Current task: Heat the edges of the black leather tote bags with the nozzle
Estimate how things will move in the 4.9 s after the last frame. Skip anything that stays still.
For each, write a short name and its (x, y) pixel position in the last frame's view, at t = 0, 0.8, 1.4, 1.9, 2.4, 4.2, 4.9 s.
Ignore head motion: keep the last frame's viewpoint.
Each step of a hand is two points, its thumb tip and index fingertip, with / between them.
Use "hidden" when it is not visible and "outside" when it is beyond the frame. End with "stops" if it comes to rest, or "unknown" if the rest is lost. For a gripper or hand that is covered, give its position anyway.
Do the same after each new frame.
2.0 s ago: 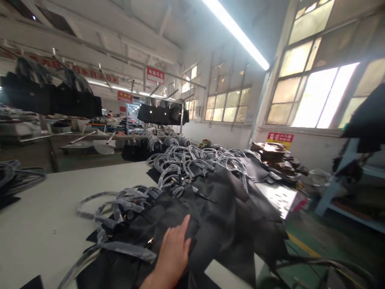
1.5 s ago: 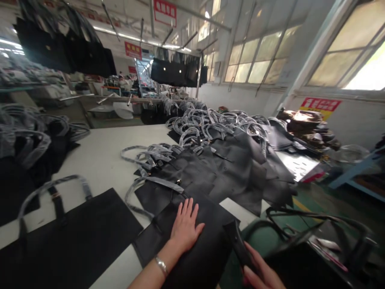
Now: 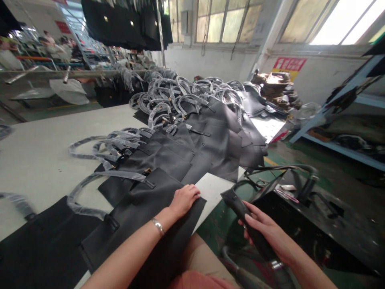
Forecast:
black nozzle with hose: (248, 222) (241, 226) (233, 226) (235, 207) (244, 223) (224, 207) (193, 189)
black leather tote bag: (144, 231) (143, 230) (144, 229) (142, 230) (151, 199) (157, 215) (155, 229)
left hand: (199, 196)/(199, 196) (202, 197)/(200, 200) (194, 191)/(198, 191) (200, 194)/(201, 194) (205, 200)/(203, 204) (192, 207)/(191, 196) (183, 216)/(182, 199)
right hand: (244, 214)/(241, 202) (238, 218)/(235, 205) (225, 218)/(219, 208) (227, 197)/(225, 189) (245, 214)/(239, 204) (215, 200)/(212, 192) (187, 182)/(184, 183)

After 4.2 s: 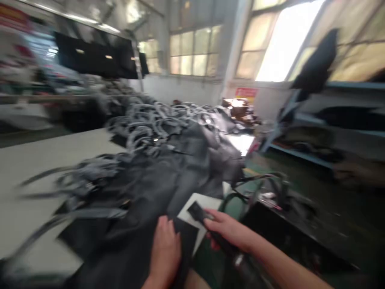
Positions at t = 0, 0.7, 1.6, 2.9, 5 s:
black nozzle with hose: (211, 228) (177, 215) (181, 246) (169, 237) outside
black leather tote bag: (135, 261) (133, 283) outside outside hidden
left hand: (178, 237)/(176, 224) (168, 251)/(166, 229) (151, 267)/(151, 251) (157, 262)/(158, 251) unknown
right hand: (201, 222)/(196, 213) (170, 208)/(167, 210) (170, 240)/(168, 232) (157, 234)/(157, 223) outside

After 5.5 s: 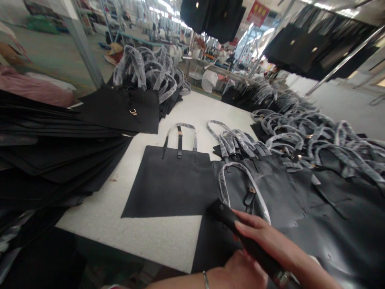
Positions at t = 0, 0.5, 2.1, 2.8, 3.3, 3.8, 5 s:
black nozzle with hose: (242, 234) (232, 199) (275, 255) (294, 281) outside (303, 283) outside
black leather tote bag: hidden hidden (239, 255) (250, 276) outside outside outside
black leather tote bag: (173, 181) (173, 162) (174, 169) stops
right hand: (235, 219)/(228, 209) (226, 194)/(221, 181) (280, 265)/(268, 232) unknown

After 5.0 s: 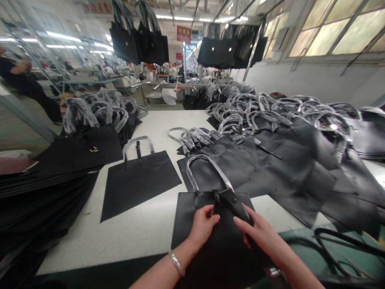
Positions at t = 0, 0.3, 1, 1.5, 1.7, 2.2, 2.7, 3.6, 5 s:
black nozzle with hose: (242, 219) (235, 219) (211, 209) (227, 204) (262, 211) (298, 240) (253, 229) (237, 218) (222, 200)
black leather tote bag: (217, 245) (214, 241) (208, 236) (217, 232) (203, 235) (186, 204) (220, 237) (218, 236) (217, 231)
left hand: (220, 218)/(221, 210) (196, 225)/(201, 219) (187, 212)/(177, 198) (188, 209)/(183, 209) (183, 195)/(184, 196) (213, 171)/(208, 175) (213, 227)/(216, 217) (216, 229)/(218, 220) (218, 243)/(214, 245)
right hand: (237, 221)/(236, 207) (232, 224)/(232, 207) (196, 198)/(202, 205) (215, 196)/(216, 190) (253, 203)/(250, 194) (293, 228)/(289, 217) (243, 218)/(240, 212) (227, 207)/(224, 202) (213, 196)/(215, 185)

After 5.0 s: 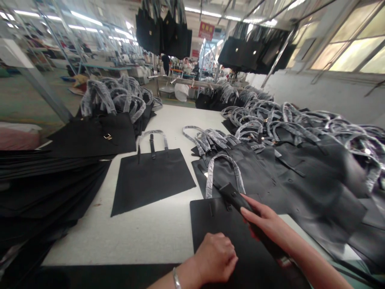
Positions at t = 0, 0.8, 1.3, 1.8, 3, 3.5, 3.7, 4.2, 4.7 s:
black nozzle with hose: (248, 215) (257, 228) (265, 231) (273, 234) (320, 248) (336, 262) (346, 282) outside outside
black leather tote bag: (232, 245) (235, 236) (210, 215) (205, 161) stops
black leather tote bag: (235, 169) (235, 169) (235, 169) (232, 183) (231, 196) (235, 205) (236, 209) (242, 222) (250, 225)
left hand: (235, 261)/(231, 262) (224, 202)/(217, 186) (199, 175)/(194, 165) (221, 174)/(219, 166) (264, 174)/(264, 164) unknown
right hand: (240, 210)/(237, 196) (260, 235)/(259, 222) unknown

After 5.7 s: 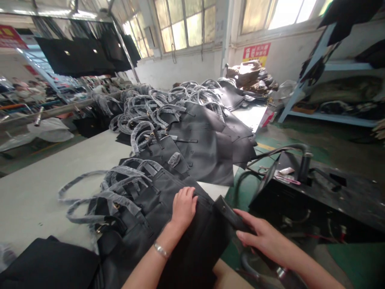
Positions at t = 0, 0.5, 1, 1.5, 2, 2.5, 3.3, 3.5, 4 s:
black nozzle with hose: (239, 226) (235, 215) (237, 225) (206, 200) (171, 206) (183, 199) (231, 228) (234, 225) (230, 204)
black leather tote bag: (171, 237) (171, 242) (169, 248) (157, 254) (146, 267) (153, 269) (163, 245) stops
left hand: (195, 196)/(196, 190) (198, 207)/(195, 196) (195, 206)/(195, 196) (196, 205)/(199, 202) (184, 240)/(178, 220) (182, 229)/(179, 212) (182, 205)/(179, 194) stops
right hand: (238, 231)/(231, 211) (220, 210)/(224, 212) (229, 223)/(223, 211) (199, 201)/(199, 190) (160, 210)/(167, 208) (172, 202)/(175, 193) (222, 228)/(221, 216) (231, 234)/(228, 216) (219, 201)/(219, 196)

